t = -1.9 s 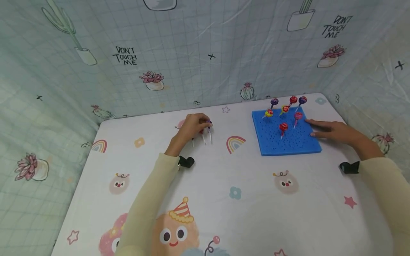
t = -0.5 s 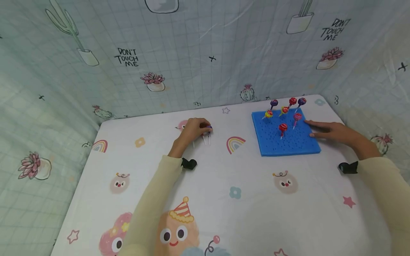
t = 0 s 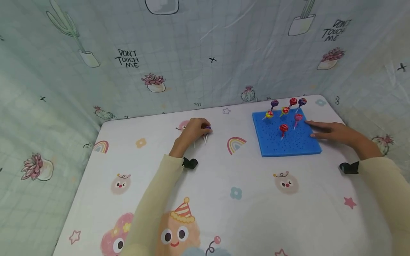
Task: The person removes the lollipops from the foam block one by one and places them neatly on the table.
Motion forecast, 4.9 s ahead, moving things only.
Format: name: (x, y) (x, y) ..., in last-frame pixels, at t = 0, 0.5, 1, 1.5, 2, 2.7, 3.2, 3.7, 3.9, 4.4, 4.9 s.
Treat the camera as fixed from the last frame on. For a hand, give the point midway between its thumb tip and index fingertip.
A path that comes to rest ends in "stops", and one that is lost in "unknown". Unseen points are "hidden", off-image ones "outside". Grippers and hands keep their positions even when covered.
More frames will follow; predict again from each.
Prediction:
red lollipop: (284, 129) (284, 129) (284, 129) (284, 129) (284, 129) (286, 127) (286, 123) (282, 122) (279, 122) (273, 120) (265, 117)
left hand: (210, 128) (214, 123) (232, 121) (252, 124) (274, 127) (289, 127) (289, 124) (284, 123) (282, 123) (276, 121) (267, 117)

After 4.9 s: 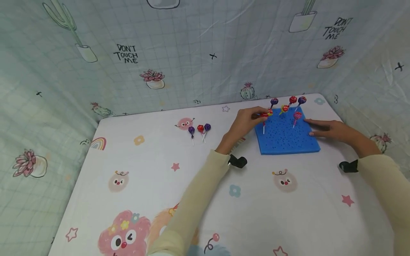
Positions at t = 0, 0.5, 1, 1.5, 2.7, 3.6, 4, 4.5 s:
red lollipop: (265, 116) (255, 114) (249, 114) (240, 115) (221, 121) (217, 124) (214, 126) (214, 126)
left hand: (267, 115) (256, 113) (250, 113) (240, 113) (222, 121) (217, 122) (213, 124) (214, 125)

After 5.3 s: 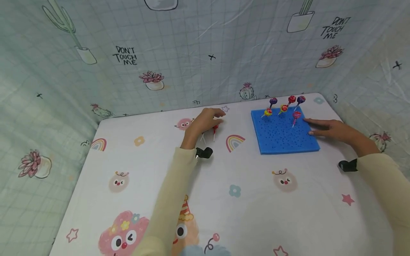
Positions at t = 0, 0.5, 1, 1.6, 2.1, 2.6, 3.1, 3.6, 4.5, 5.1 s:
yellow lollipop: (268, 112) (268, 112) (268, 112) (268, 112) (268, 111) (272, 108) (271, 109) (265, 112) (230, 148) (230, 148)
left hand: (223, 118) (242, 118) (261, 111) (272, 113) (271, 112) (277, 108) (274, 109) (268, 110) (247, 122) (210, 143)

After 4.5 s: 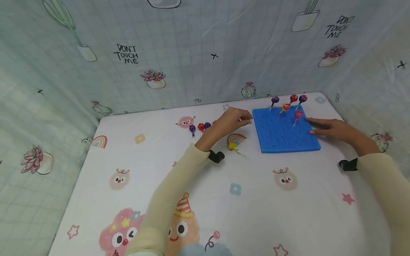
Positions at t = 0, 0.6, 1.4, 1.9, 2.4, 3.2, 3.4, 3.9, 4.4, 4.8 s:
yellow lollipop: (233, 147) (233, 147) (211, 147) (226, 136) (226, 121) (223, 124) stops
left hand: (250, 121) (213, 143) (212, 149) (226, 137) (227, 121) (223, 123) (223, 124) (224, 127) (232, 121) (263, 114)

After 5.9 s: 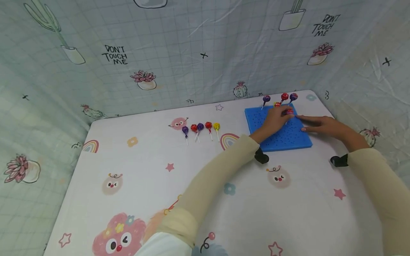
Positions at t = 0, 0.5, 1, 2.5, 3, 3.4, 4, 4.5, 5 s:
pink lollipop: (290, 112) (291, 115) (292, 115) (271, 108) (262, 105) (250, 102) (231, 104) (213, 113) (195, 125)
left hand: (293, 111) (295, 114) (295, 114) (274, 106) (265, 102) (252, 99) (231, 101) (214, 112) (196, 125)

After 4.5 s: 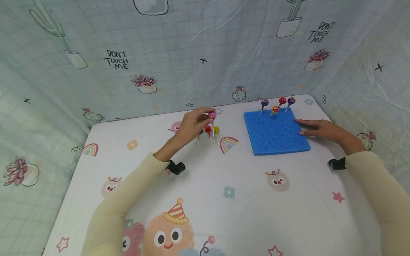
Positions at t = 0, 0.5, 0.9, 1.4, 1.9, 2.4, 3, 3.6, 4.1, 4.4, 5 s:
pink lollipop: (212, 117) (195, 128) (187, 136) (183, 143) (185, 151) (185, 152) (188, 153) (189, 154) stops
left hand: (213, 115) (195, 128) (188, 137) (184, 144) (184, 150) (185, 152) (188, 154) (190, 154) (188, 154) (189, 154) (194, 143)

